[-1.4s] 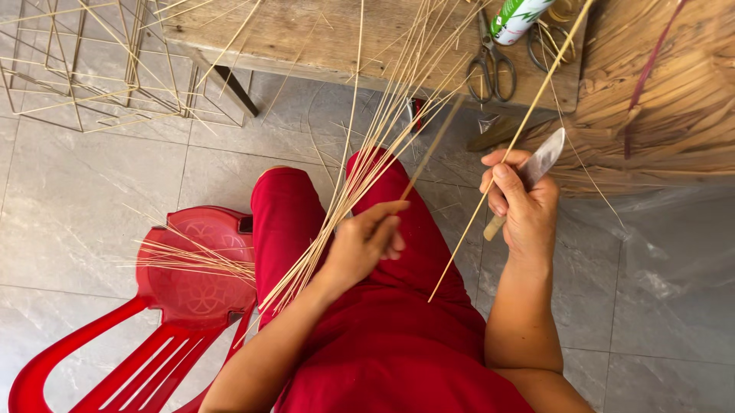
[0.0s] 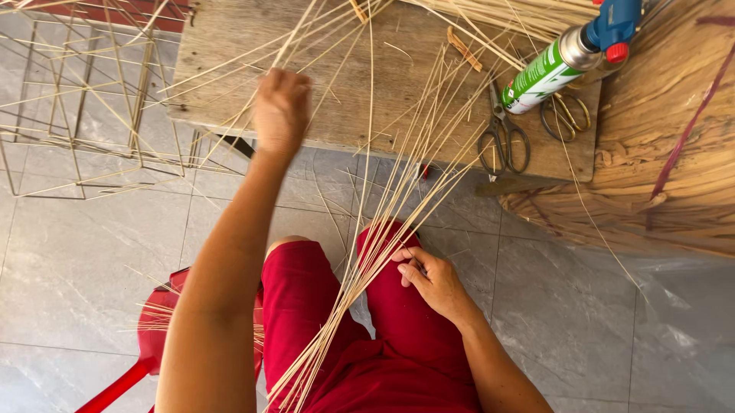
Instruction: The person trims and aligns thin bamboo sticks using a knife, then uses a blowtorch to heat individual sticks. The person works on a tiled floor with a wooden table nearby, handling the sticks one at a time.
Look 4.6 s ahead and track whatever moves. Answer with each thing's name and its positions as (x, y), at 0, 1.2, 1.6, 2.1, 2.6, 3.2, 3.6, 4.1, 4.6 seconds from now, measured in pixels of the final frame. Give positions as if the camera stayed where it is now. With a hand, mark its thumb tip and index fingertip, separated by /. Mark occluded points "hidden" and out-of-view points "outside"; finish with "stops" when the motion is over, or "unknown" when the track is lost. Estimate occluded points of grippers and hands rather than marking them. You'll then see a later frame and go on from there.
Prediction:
knife with wooden handle: hidden hidden (448, 246) (473, 252) (506, 254) (506, 242) (567, 246) (493, 268) (476, 272)
thin bamboo stick: (293, 40) (265, 106) (265, 106) (265, 106) (265, 106) (265, 106) hidden hidden hidden
thin bamboo stick: hidden hidden (395, 223) (462, 202) (443, 230) (450, 272) (289, 312) (256, 195) (327, 150)
left hand: (307, 86)/(309, 88) (340, 207)/(347, 202) (309, 309)/(319, 302) (291, 330)/(299, 317) (285, 332)/(289, 320) (353, 372)/(355, 364) (246, 364)/(258, 355) (251, 298)/(260, 286) (301, 216)/(300, 210)
right hand: (402, 265)/(395, 260) (403, 243)/(393, 223) (441, 230)/(431, 182) (467, 225)/(460, 187) (514, 239)/(506, 198) (513, 219)/(525, 195) (577, 222)/(587, 201) (486, 239)/(485, 231) (467, 248)/(459, 239)

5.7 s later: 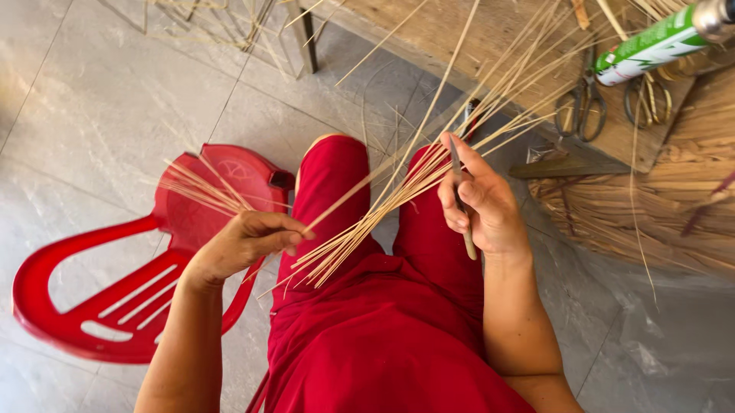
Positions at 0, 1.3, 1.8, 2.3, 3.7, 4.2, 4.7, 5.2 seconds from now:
knife with wooden handle: (462, 201) (486, 230) (473, 232) (468, 224) (485, 207) (535, 217) (551, 223) (509, 171)
bundle of thin bamboo sticks: (419, 178) (428, 183) (439, 177) stops
thin bamboo stick: hidden hidden (399, 162) (405, 163) (373, 177) (366, 145) (272, 102) (332, 122)
thin bamboo stick: hidden hidden hidden hidden (493, 178) (555, 183) (571, 186) (493, 161)
left hand: (298, 239)/(311, 233) (402, 171)/(396, 170) (385, 159)/(384, 152) (399, 156)/(407, 150) (395, 145)/(398, 125) (390, 101)/(393, 81) (277, 52)/outside (326, 147)/(347, 153)
right hand: (474, 184)/(451, 140) (497, 207)/(476, 195) (479, 201)/(460, 191) (474, 186)/(450, 176) (482, 178)/(473, 196) (549, 188)/(533, 202) (566, 193)/(550, 206) (512, 141)/(493, 143)

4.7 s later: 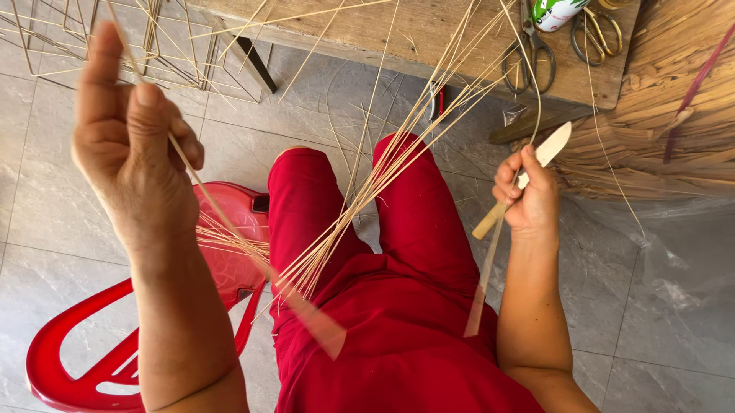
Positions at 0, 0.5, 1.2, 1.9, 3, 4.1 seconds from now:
knife with wooden handle: (523, 181) (456, 141) (327, 29) (354, 82) (407, 188) (401, 258)
thin bamboo stick: (172, 138) (261, 139) (115, 114) (54, 146) (256, 187) (301, 215)
thin bamboo stick: (532, 140) (434, 136) (299, 15) outside stops
left hand: (156, 90)/(124, 37) (261, 165)/(288, 165) (148, 179)/(157, 162) (118, 162)/(97, 144) (365, 198)/(375, 169) (370, 213)/(363, 182)
right hand: (530, 147)/(517, 164) (449, 111)/(433, 118) outside/(290, 5) (330, 63)/(317, 69) (380, 198)/(390, 172) (410, 250)/(380, 181)

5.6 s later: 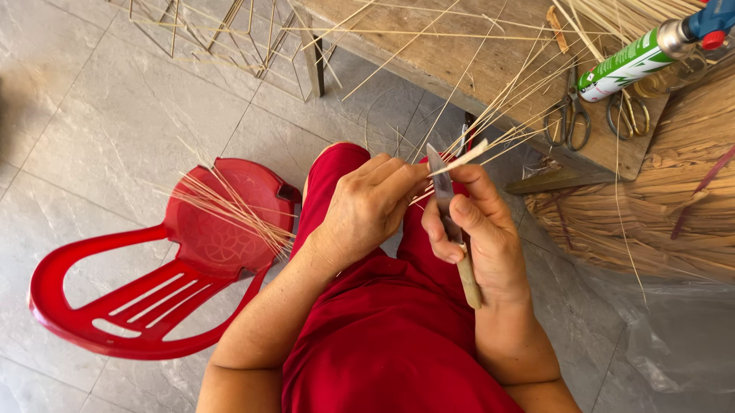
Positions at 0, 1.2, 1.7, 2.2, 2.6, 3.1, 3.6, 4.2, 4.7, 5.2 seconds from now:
knife with wooden handle: (452, 224) (415, 204) (424, 194) (442, 211) (447, 207) stops
thin bamboo stick: (402, 184) (310, 79) (351, 31) outside outside (396, 17) (398, 12) (399, 14) (404, 8) (410, 10)
left hand: (424, 183)/(431, 161) (76, 55)/(100, 43) unknown
right hand: (460, 196)/(439, 169) (373, 153)/(361, 138) (408, 155)/(392, 150) (429, 183)/(414, 176) (435, 181)/(416, 174) (434, 177)/(413, 176) (436, 179)/(414, 179) stops

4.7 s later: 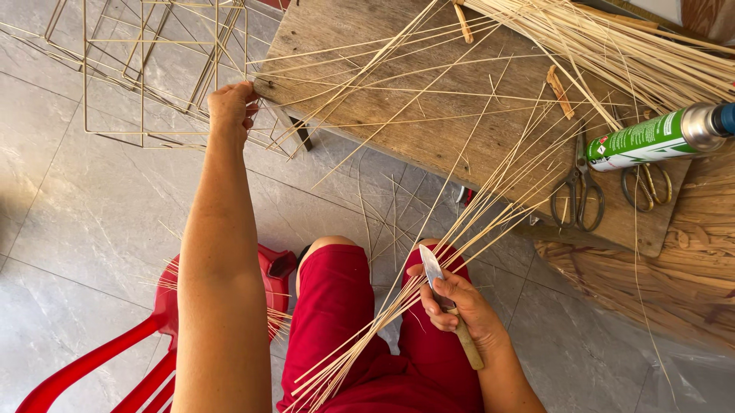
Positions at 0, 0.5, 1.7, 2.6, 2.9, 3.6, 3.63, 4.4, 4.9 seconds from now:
knife with wooden handle: (449, 306) (450, 307) (489, 325) (457, 330) (457, 323) (465, 320) (467, 320) (569, 325) (530, 310)
bundle of thin bamboo sticks: (442, 255) (442, 255) (421, 275) (433, 280) (431, 283) (423, 284) (422, 286) (422, 284) (427, 308)
thin bamboo stick: hidden hidden hidden hidden hidden (459, 289) (459, 291) (533, 309) (477, 352)
left hand: (250, 78)/(253, 81) (210, 47)/(212, 47) (392, 308)/(385, 294) (401, 315)/(401, 316) (401, 318)/(400, 318) (397, 320)/(396, 321) (398, 323)/(397, 322) (395, 326)/(391, 316) outside
right hand: (435, 277)/(411, 273) (434, 280)/(409, 275) (483, 296)/(464, 287) (442, 301)/(434, 303) (439, 298)/(436, 302) (448, 296)/(442, 298) (448, 296)/(442, 298) (555, 296)/(553, 284) (513, 285)/(503, 277)

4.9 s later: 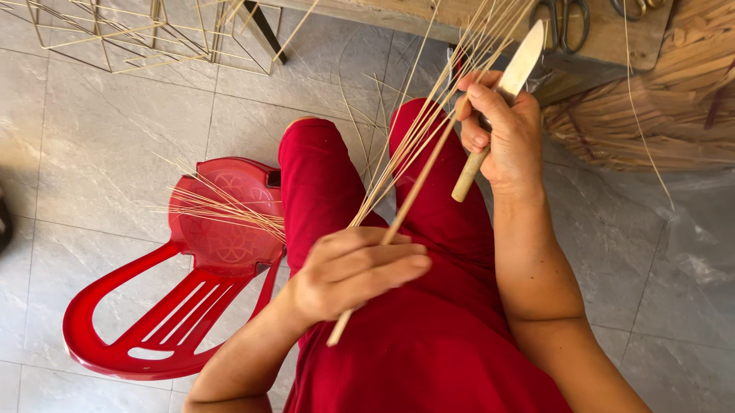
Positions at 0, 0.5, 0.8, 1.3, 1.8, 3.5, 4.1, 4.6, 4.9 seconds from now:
knife with wooden handle: (500, 111) (454, 125) (400, 175) (397, 194) (398, 190) (424, 169) (468, 122) (424, 148) (425, 154)
thin bamboo stick: (442, 140) (391, 142) (357, 144) (296, 147) (290, 145) (147, 180) (260, 124) (383, 64) (398, 68)
right hand: (479, 88)/(470, 84) (473, 94)/(410, 93) (412, 162)/(370, 117) (410, 181)/(371, 127) (405, 177)/(372, 132) (382, 119)/(370, 99) (459, 89)/(432, 87) (397, 131)/(384, 139) (399, 139)/(392, 146)

